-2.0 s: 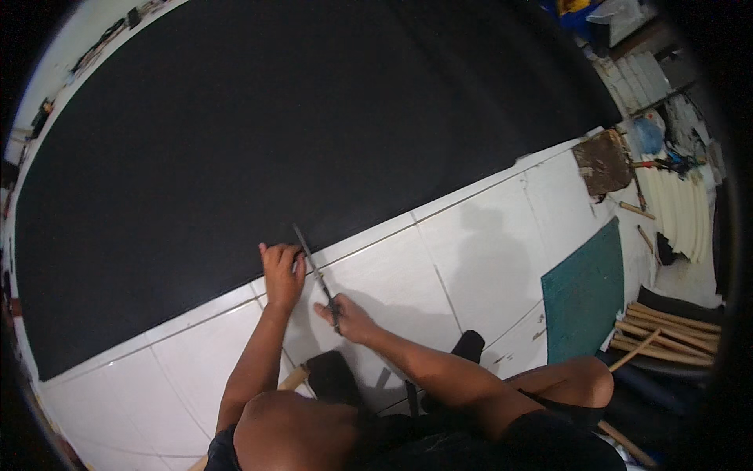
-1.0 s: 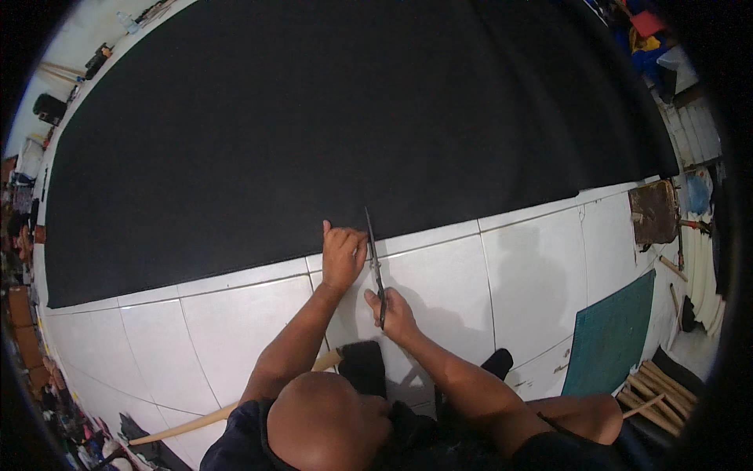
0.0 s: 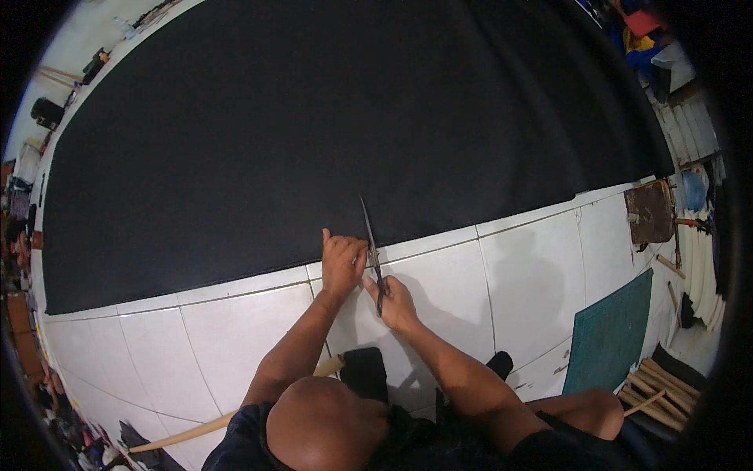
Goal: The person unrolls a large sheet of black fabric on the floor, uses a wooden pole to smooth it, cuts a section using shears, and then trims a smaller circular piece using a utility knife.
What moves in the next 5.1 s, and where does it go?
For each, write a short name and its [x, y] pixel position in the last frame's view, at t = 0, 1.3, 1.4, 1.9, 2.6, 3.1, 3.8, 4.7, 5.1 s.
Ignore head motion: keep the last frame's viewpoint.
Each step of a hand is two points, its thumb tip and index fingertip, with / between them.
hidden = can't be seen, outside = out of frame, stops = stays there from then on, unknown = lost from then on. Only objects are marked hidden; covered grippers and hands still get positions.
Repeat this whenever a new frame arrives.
large black-handled shears: [373, 253] [363, 214] [364, 211] [364, 207] [361, 187] [350, 144] [340, 96] [331, 71] [335, 73]
left hand: [362, 251]/[365, 245] [365, 274]/[363, 254] [369, 270]/[365, 252] [375, 273]/[368, 251] [378, 273]/[369, 252] [380, 274]/[375, 244] [382, 279]/[379, 250] [376, 245]/[364, 211] [350, 136]/[330, 117]
right hand: [365, 281]/[381, 297] [355, 232]/[367, 255] [357, 227]/[368, 250] [356, 226]/[367, 249] [354, 210]/[369, 232] [341, 156]/[355, 179] [331, 104]/[343, 128] [323, 77]/[333, 97] [325, 84]/[338, 102]

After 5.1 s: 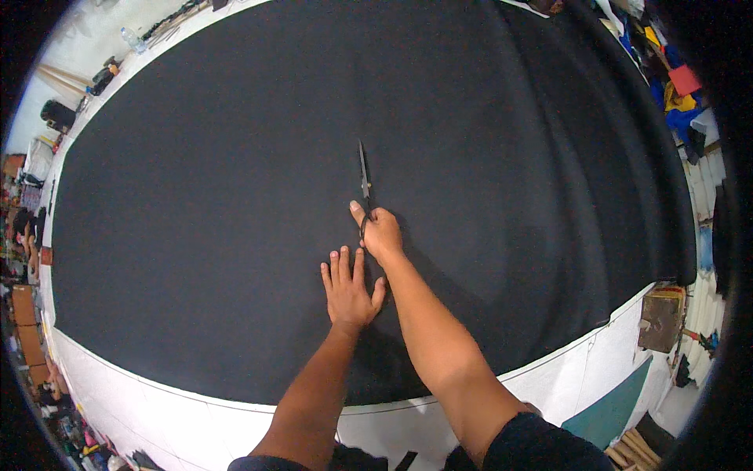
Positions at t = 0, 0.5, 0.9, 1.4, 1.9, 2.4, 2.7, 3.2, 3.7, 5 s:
large black-handled shears: [366, 186] [364, 194] [352, 128] [350, 113] [343, 80] [342, 63] [337, 62] [343, 63] [341, 35] [334, 1]
left hand: [378, 279]/[357, 250] [376, 288]/[356, 262] [377, 292]/[356, 265] [378, 295]/[360, 272] [381, 303]/[359, 276] [366, 260]/[343, 245] [317, 77]/[303, 66] [326, 92]/[310, 80] [329, 97]/[313, 86] [339, 115]/[322, 106]
right hand: [353, 203]/[366, 227] [353, 217]/[367, 238] [343, 143]/[359, 165] [339, 123]/[348, 149] [332, 89]/[344, 111] [331, 71]/[342, 88] [327, 71]/[338, 90] [335, 73]/[345, 88] [333, 42]/[342, 55] [328, 4]/[335, 14]

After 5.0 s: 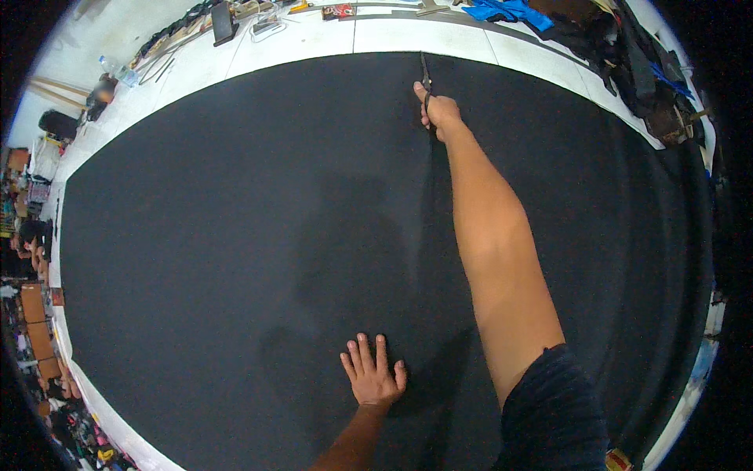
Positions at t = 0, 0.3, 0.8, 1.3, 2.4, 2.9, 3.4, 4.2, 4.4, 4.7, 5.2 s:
large black-handled shears: [426, 80] [456, 88] [505, 403] [506, 382] hidden [507, 381] [511, 378] [469, 250] [447, 171] [450, 164] [449, 147]
large black fabric sheet: [382, 259] [382, 259] [382, 259] [382, 259] [428, 388] [388, 273] stops
left hand: [399, 362]/[378, 338] [394, 352]/[375, 328] [397, 348]/[373, 323] [414, 371]/[394, 354] [394, 359]/[386, 352] [410, 370]/[398, 351] [376, 407]/[353, 387] [387, 399]/[357, 381] [393, 401]/[363, 382] [385, 398]/[356, 379] [377, 400]/[348, 379]
right hand: [413, 85]/[422, 109] [434, 101]/[437, 124] [483, 409]/[509, 406] [485, 400]/[511, 398] unknown

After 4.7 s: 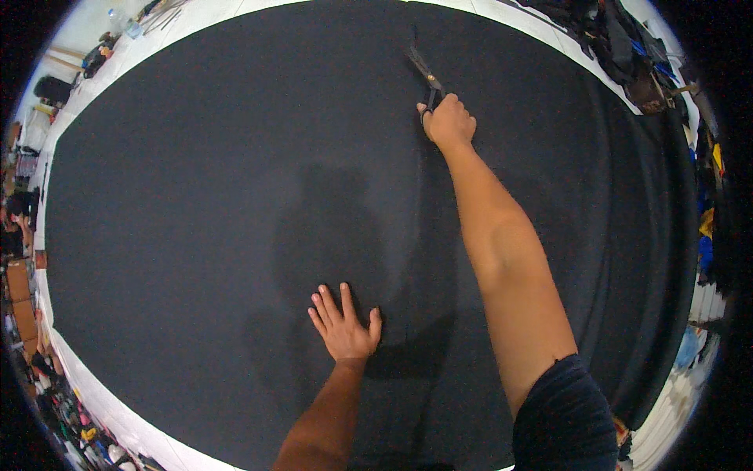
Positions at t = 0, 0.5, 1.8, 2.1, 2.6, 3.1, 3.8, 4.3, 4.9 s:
large black-handled shears: [431, 79] [430, 65] [498, 392] [482, 381] [497, 416] outside outside hidden hidden
left hand: [373, 310]/[342, 284] [364, 311]/[334, 284] [377, 314]/[345, 287] [370, 289]/[336, 263] [278, 461]/[266, 445] outside/[274, 470] outside outside outside
right hand: [421, 108]/[449, 104] [417, 97]/[444, 95] [470, 413]/[498, 401] [460, 402]/[485, 391] [471, 438]/[495, 427] outside outside outside outside

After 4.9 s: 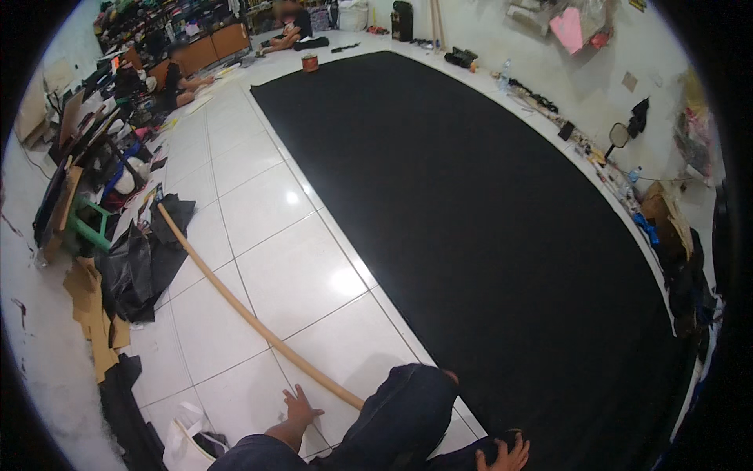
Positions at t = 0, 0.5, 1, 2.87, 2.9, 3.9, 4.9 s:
left hand: [324, 411]/[295, 383] [354, 411]/[347, 412] [198, 374]/[196, 386] [151, 154]/[149, 163] [148, 150]/[146, 159] [176, 86]/[176, 89] [227, 46]/[228, 48]
right hand: [479, 452]/[499, 439] outside [567, 385]/[556, 382] [245, 35]/[249, 37] [242, 40]/[246, 43] [244, 35]/[247, 37] [264, 34]/[265, 35]

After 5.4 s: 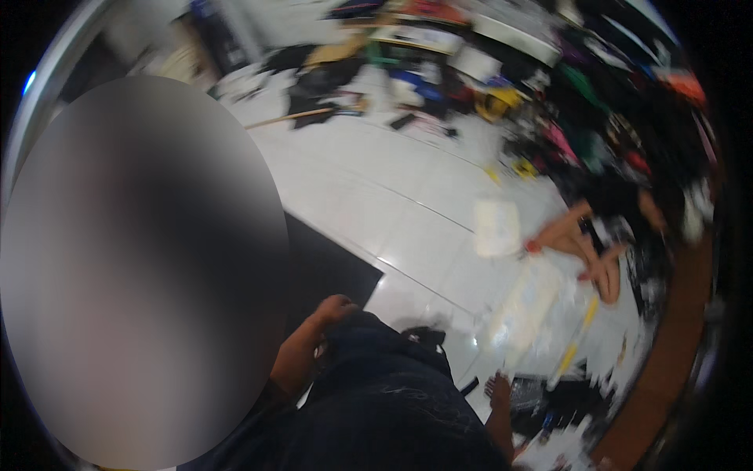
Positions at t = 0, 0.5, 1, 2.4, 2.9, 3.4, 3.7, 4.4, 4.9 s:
red utility knife: hidden hidden hidden [545, 257] [545, 257] [507, 275] [541, 269] [341, 244] [315, 228]
left hand: [354, 307]/[349, 305] [318, 365]/[317, 369] [275, 394]/[275, 391] [316, 365]/[316, 365] [312, 408]/[304, 406] [312, 435]/[310, 435] [316, 415]/[314, 414] [245, 269]/[258, 259] [217, 213]/[225, 206]
right hand: [497, 371]/[491, 376] [473, 347]/[474, 354] [405, 374]/[414, 374] [545, 332]/[543, 336] [538, 274]/[522, 285] [513, 265]/[510, 265] [518, 267]/[513, 268] [259, 250]/[264, 246] [225, 208]/[228, 205]

